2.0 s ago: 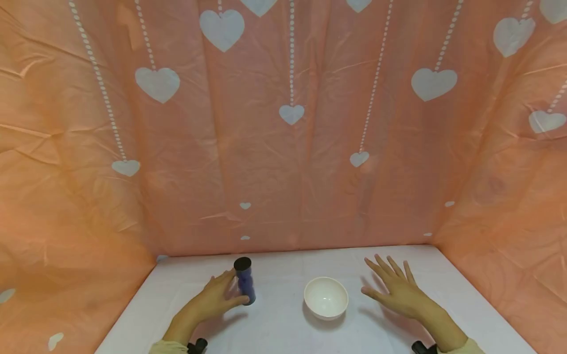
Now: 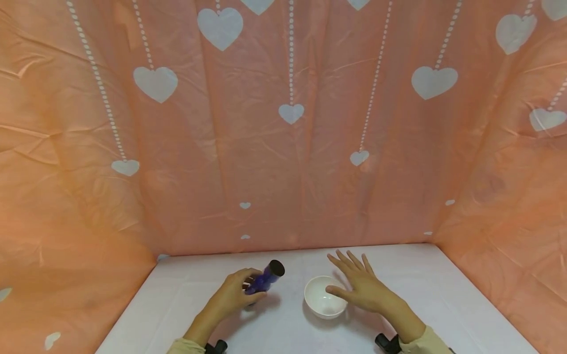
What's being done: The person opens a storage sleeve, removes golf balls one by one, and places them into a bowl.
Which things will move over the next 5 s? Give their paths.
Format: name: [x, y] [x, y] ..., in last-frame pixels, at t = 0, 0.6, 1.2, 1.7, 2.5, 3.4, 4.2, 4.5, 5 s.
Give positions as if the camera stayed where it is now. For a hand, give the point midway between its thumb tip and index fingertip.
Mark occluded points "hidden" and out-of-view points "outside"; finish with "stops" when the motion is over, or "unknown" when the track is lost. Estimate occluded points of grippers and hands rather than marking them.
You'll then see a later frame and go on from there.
clear plastic tube: [262, 281] [271, 281] [279, 283] [279, 286] [281, 286] stops
black round cap: [276, 268] [290, 270] [299, 275] [300, 279] [304, 280] [307, 281] stops
blue golf ball: [269, 276] [282, 276] [291, 279] [292, 282] [296, 282] [299, 283] [300, 284] [296, 283] [299, 288]
blue golf ball: [260, 283] [270, 282] [277, 284] [277, 287] [280, 287] stops
blue golf ball: [251, 289] [258, 287] [264, 288] [263, 291] stops
left hand: [262, 287] [273, 286] [277, 288] [278, 291] stops
right hand: [324, 273] [317, 274] [307, 276] [301, 279] [302, 281] [304, 283] [304, 281] [300, 281] [304, 287]

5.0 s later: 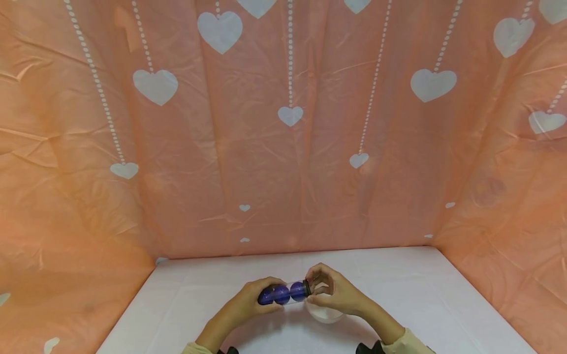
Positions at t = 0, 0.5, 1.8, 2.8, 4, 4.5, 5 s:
black round cap: [307, 288] [309, 290] [308, 286] [309, 288] [311, 287] [313, 281] [325, 275]
right hand: [304, 290] [306, 293] [304, 289] [305, 293] [307, 291] [307, 282] [320, 276]

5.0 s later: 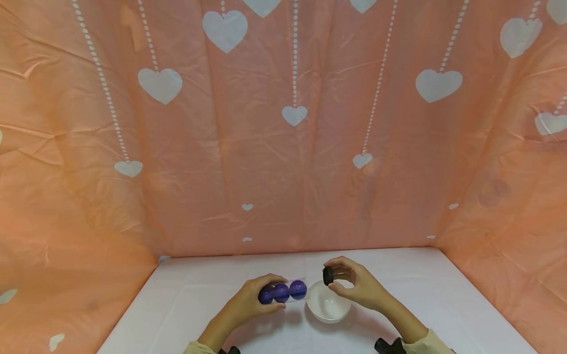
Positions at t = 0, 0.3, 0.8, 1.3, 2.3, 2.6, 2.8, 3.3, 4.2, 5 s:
black round cap: [328, 275] [334, 278] [344, 274] [355, 268] [362, 280] [364, 280] [366, 281] [367, 283] hidden [367, 283]
right hand: [323, 276] [330, 279] [339, 275] [350, 268] [358, 280] [361, 281] [363, 280] [365, 281] [337, 278] [312, 292]

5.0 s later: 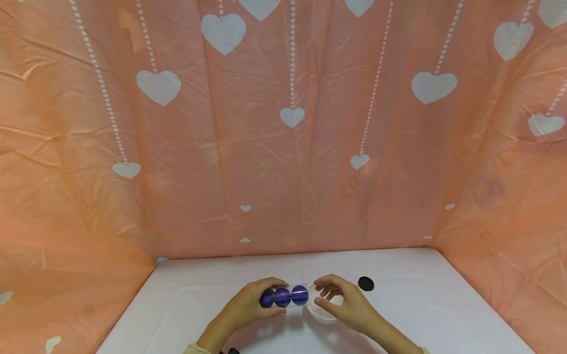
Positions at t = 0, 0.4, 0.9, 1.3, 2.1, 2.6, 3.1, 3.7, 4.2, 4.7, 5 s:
blue golf ball: [299, 295] [299, 294] [299, 295] [299, 296] [301, 297] [311, 296] [313, 293] [318, 289] [325, 289] [328, 292] [328, 294]
right hand: [310, 292] [305, 293] [305, 295] [305, 297] [304, 299] [307, 297] [309, 295] [315, 290] [320, 291] stops

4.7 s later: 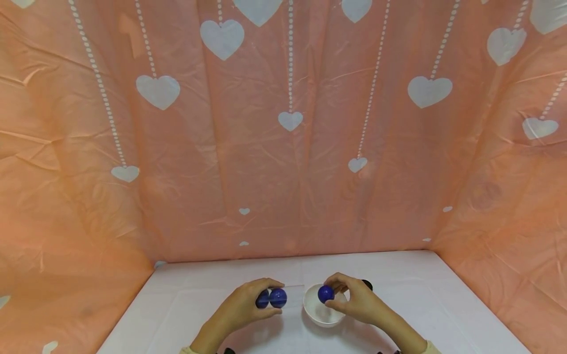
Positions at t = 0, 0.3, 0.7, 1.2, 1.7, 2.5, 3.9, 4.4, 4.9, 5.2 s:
blue golf ball: [326, 294] [326, 296] [317, 312] stops
blue golf ball: [278, 297] [278, 298] [278, 298] [278, 299] [280, 300] [281, 301] [307, 302] [310, 299] [313, 297] [317, 292]
blue golf ball: [262, 299] [262, 300] [262, 300] [263, 300] [265, 301] [266, 302] [289, 301] stops
right hand: [321, 297] [321, 298] [321, 296] [318, 295] [310, 297] [305, 302] [305, 303] [307, 301] [309, 298] [314, 294]

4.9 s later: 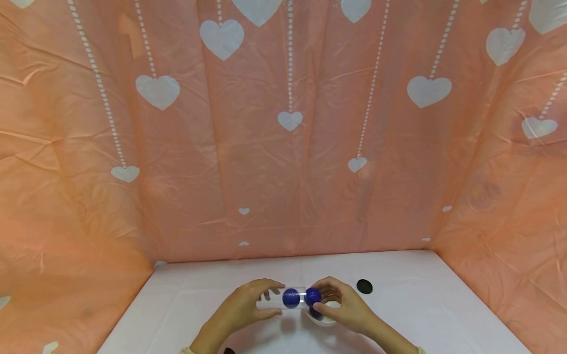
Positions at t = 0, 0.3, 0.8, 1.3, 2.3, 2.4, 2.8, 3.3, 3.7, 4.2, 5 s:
blue golf ball: [313, 297] [317, 292] [328, 288] [333, 290] [331, 310] stops
right hand: [309, 298] [314, 294] [324, 289] [329, 291] [330, 293] [330, 293] [329, 292] [320, 295] [311, 298] [307, 302] [306, 304]

